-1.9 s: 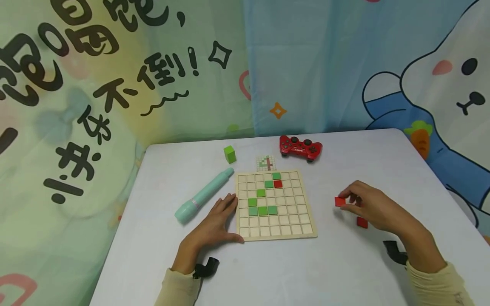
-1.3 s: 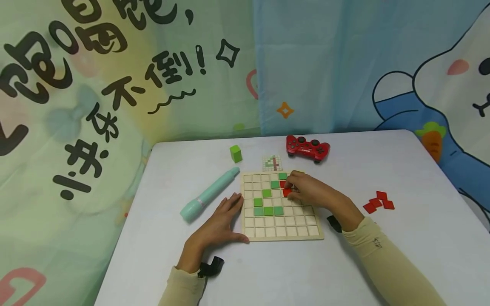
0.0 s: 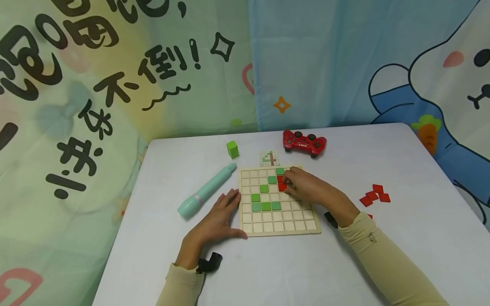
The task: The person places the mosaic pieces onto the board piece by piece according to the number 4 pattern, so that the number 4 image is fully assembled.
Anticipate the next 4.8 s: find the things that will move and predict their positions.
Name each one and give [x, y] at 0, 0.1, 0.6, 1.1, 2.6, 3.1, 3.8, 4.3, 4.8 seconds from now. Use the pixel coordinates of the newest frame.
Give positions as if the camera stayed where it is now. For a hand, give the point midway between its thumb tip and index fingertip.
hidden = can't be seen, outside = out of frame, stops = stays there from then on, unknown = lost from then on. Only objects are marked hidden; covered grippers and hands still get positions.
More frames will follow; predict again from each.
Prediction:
red square mosaic tile: [371, 216] [371, 216] [371, 216] [371, 216] [300, 191] [283, 194] stops
right hand: [290, 187] [294, 186] [366, 199] [376, 216] [307, 191] [291, 193] [353, 187] [376, 200] [372, 200]

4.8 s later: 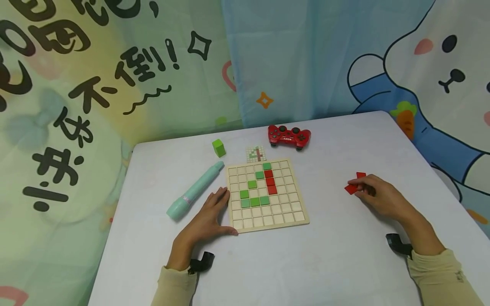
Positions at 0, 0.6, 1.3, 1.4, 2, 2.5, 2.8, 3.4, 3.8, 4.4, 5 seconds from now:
red square mosaic tile: [358, 185] [341, 186] [279, 198] [277, 199] stops
red square mosaic tile: [368, 185] [368, 185] [368, 185] [368, 185] [368, 185] [368, 185] [368, 185] [368, 185] [369, 185] [344, 183] [282, 206]
right hand: [356, 188] [346, 188] [285, 198] [284, 199] [280, 199] [334, 187] [358, 189] [376, 182] [375, 187] [349, 186] [289, 206]

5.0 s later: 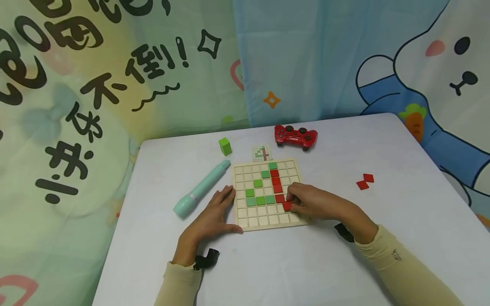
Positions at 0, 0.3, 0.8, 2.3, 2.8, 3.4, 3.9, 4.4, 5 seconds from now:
red square mosaic tile: [363, 184] [363, 184] [363, 184] [363, 184] [362, 185] [344, 185] [299, 209] [283, 217] [283, 218]
right hand: [295, 206] [289, 208] [288, 209] [368, 187] [367, 187] [348, 187] [304, 210] [291, 222] [293, 221]

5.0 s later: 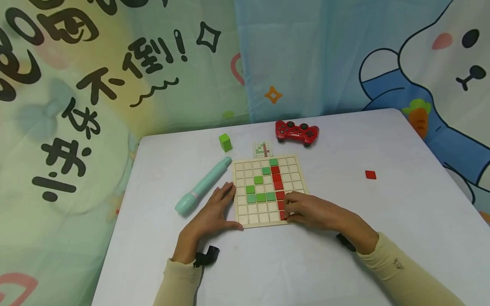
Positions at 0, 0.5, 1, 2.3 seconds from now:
red square mosaic tile: [371, 174] [371, 174] [370, 175] [293, 194]
right hand: [294, 219] [369, 169] [375, 176] [297, 196]

